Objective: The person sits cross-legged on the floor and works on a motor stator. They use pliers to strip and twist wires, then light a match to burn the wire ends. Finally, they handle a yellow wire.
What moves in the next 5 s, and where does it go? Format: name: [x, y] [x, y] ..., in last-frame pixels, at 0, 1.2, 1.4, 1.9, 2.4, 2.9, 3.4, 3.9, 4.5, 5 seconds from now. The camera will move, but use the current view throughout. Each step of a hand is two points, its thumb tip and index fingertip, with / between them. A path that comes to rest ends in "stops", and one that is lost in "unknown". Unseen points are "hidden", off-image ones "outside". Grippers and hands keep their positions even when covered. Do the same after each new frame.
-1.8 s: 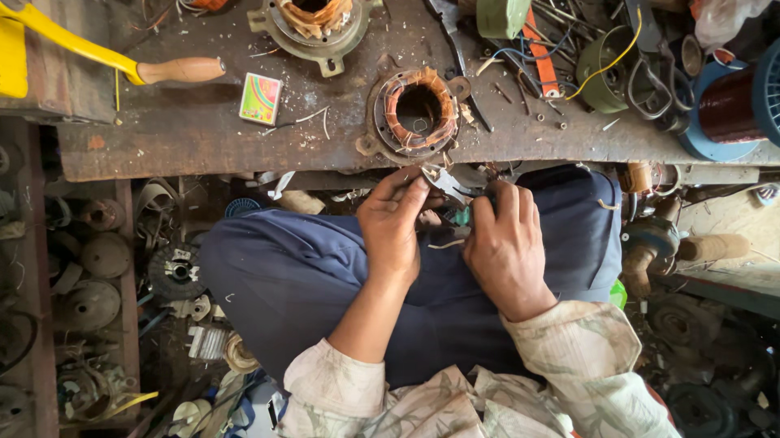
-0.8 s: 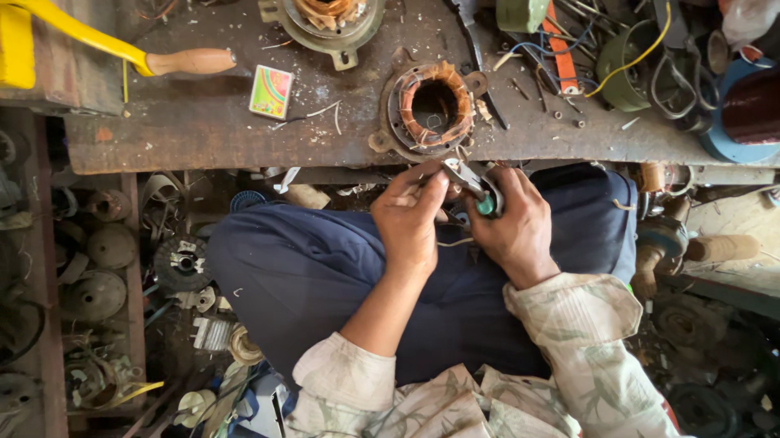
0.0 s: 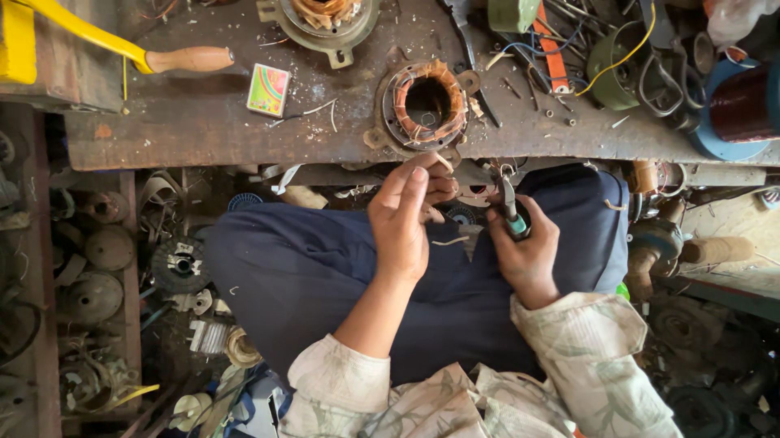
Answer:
green-handled pliers: [513, 214] [510, 210] [530, 189] [544, 129] stops
short cream insulation sleeve: [442, 161] [421, 160] [425, 163] [424, 166] [429, 165] [428, 169] [430, 173] [430, 175] [453, 161] [472, 149]
left hand: [427, 175]/[432, 159] [425, 170]/[421, 167] [433, 174]/[424, 158] [417, 173]/[418, 160] [422, 176]/[421, 166] [424, 177]/[423, 168] [422, 180]/[424, 171] [419, 179]/[427, 182] [405, 201]/[410, 185] [439, 195]/[441, 183]
right hand: [492, 208]/[496, 193] [494, 207]/[501, 191] [514, 193]/[541, 173] [529, 158]/[563, 98] [504, 181]/[516, 167] [445, 175]/[444, 158] [440, 175]/[449, 172] [445, 182]/[450, 171] [461, 154]/[470, 134] [477, 154]/[487, 148]

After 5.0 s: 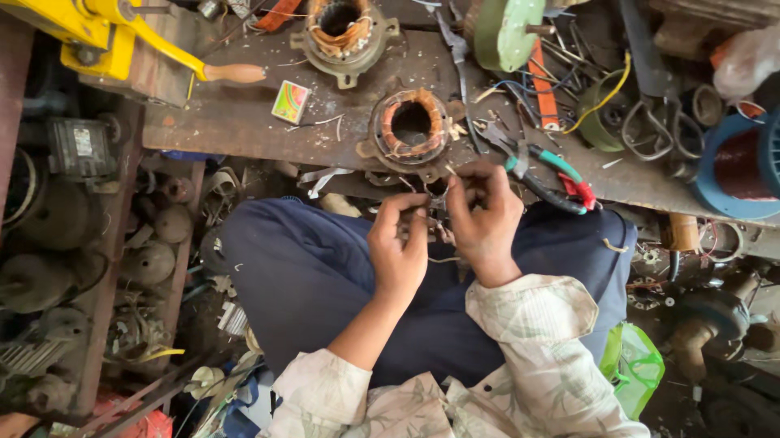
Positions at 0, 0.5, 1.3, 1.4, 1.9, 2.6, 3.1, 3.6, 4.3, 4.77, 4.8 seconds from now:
short cream insulation sleeve: [451, 172] [448, 178] [459, 180] [457, 182] [482, 184] hidden hidden hidden hidden hidden hidden
left hand: [420, 208]/[422, 199] [440, 195]/[440, 183] [448, 178]/[447, 169] [444, 177]/[447, 172] [432, 181]/[436, 181] [438, 190]/[440, 199] [443, 195]/[439, 187] [438, 190]/[435, 207] [427, 199]/[436, 204] [411, 205]/[422, 211] [410, 205]/[421, 211]
right hand: [455, 177]/[464, 172] [455, 186]/[462, 185] [468, 188]/[473, 183] [467, 186]/[472, 183] [483, 190]/[484, 176] [462, 181]/[462, 195] [464, 183]/[457, 205] [452, 190]/[454, 191] [455, 199]/[460, 203] [476, 157]/[478, 139] [474, 149]/[476, 126]

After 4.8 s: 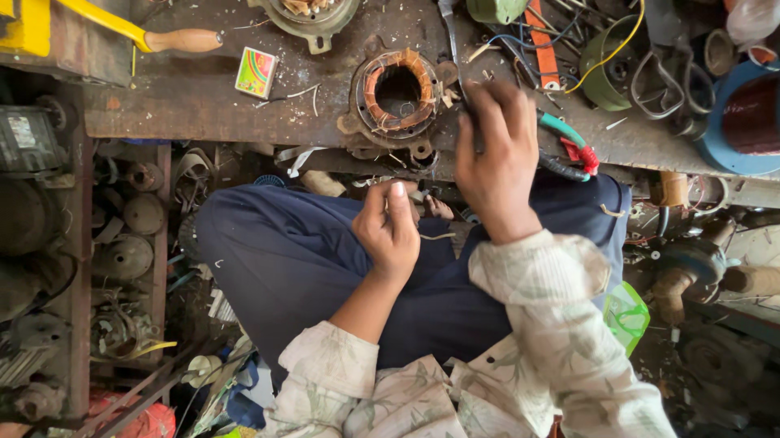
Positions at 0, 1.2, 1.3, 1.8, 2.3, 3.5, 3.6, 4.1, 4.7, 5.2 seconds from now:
cream sleeved stator lead wire: hidden [472, 94] [469, 101] [474, 89] [456, 103] [449, 86] [452, 86] [449, 88] [445, 91] [457, 95]
left hand: [396, 185]/[408, 190] [458, 94]/[445, 81] [458, 90]/[441, 77] [448, 93]/[447, 82] [450, 90]/[445, 83] [439, 86]/[463, 30] [442, 86]/[465, 30] [440, 89]/[459, 50] [435, 89]/[454, 53] [437, 88]/[452, 57]
right hand: [464, 117]/[466, 91] [493, 106]/[500, 101] [488, 120]/[496, 115] [498, 96]/[505, 86] [462, 120]/[465, 110] [452, 97]/[463, 81] [450, 97]/[463, 80] [451, 96]/[461, 89] [459, 103]/[459, 94] [485, 109]/[491, 105]

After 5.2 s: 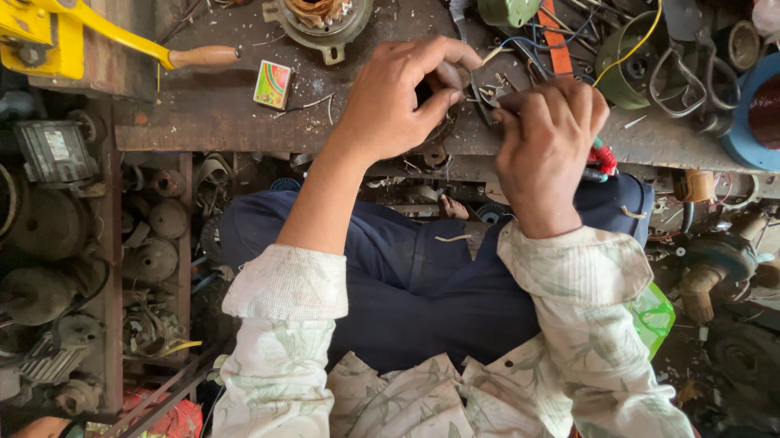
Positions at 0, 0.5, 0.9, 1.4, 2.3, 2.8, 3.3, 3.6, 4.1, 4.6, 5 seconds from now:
left hand: [455, 94]/[471, 64] [456, 95]/[472, 69] [463, 112]/[474, 86] [469, 113]/[471, 93] [464, 106]/[462, 96] [467, 113]/[471, 94] [473, 113]/[469, 98] [467, 116]/[469, 101] [469, 121]/[471, 103] [471, 114]/[465, 98] [472, 113]/[467, 98]
right hand: [504, 114]/[510, 109] [481, 116]/[489, 104] [485, 107]/[488, 106] [500, 88]/[481, 109] [479, 107]/[485, 105] [510, 89]/[487, 123] [509, 96]/[476, 119] [489, 110]/[481, 115] [508, 100]/[501, 146] [522, 99]/[491, 132] [475, 112]/[490, 106]

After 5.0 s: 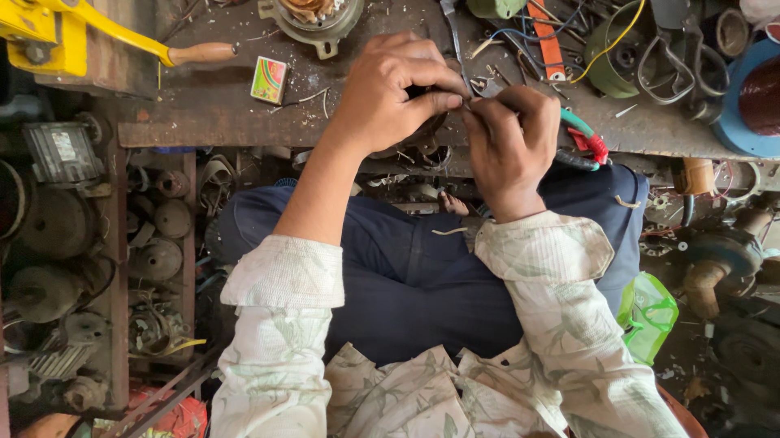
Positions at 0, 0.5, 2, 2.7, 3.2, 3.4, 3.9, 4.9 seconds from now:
left hand: [461, 105]/[456, 90] [459, 108]/[454, 94] [460, 106]/[450, 91] [462, 105]/[451, 90] [434, 132]/[431, 122] [318, 142]/[331, 144] [390, 165]/[395, 166] [384, 172]/[377, 154]
right hand: [464, 104]/[478, 97] [490, 99]/[477, 102] [467, 108]/[489, 88] [489, 106]/[489, 88] [464, 121]/[476, 112] [427, 138]/[442, 130] [472, 172]/[483, 175] [455, 173]/[464, 172]

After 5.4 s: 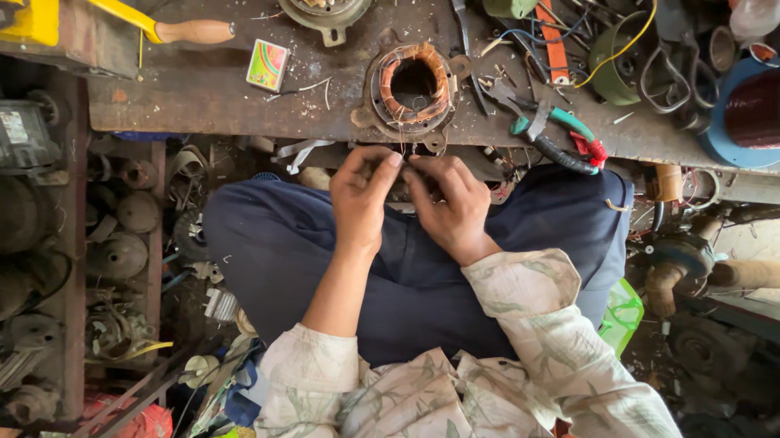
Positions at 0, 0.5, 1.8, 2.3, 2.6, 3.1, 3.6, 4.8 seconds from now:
copper-wound motor stator: [411, 88] [402, 89] [409, 86] [430, 80] [429, 77] [440, 73] [435, 75] [423, 75]
left hand: [394, 160]/[392, 155] [387, 162]/[393, 164] [405, 152]/[402, 157] [430, 161]/[392, 154] [410, 136]/[397, 135] [400, 135]/[393, 136] [385, 138]/[371, 125] [406, 132]/[390, 119]
right hand: [407, 171]/[415, 157] [414, 166]/[418, 170] [411, 177]/[419, 170] [413, 180]/[420, 170] [416, 180]/[419, 169] [414, 179]/[419, 169] [411, 180]/[416, 173] [410, 184]/[413, 174]

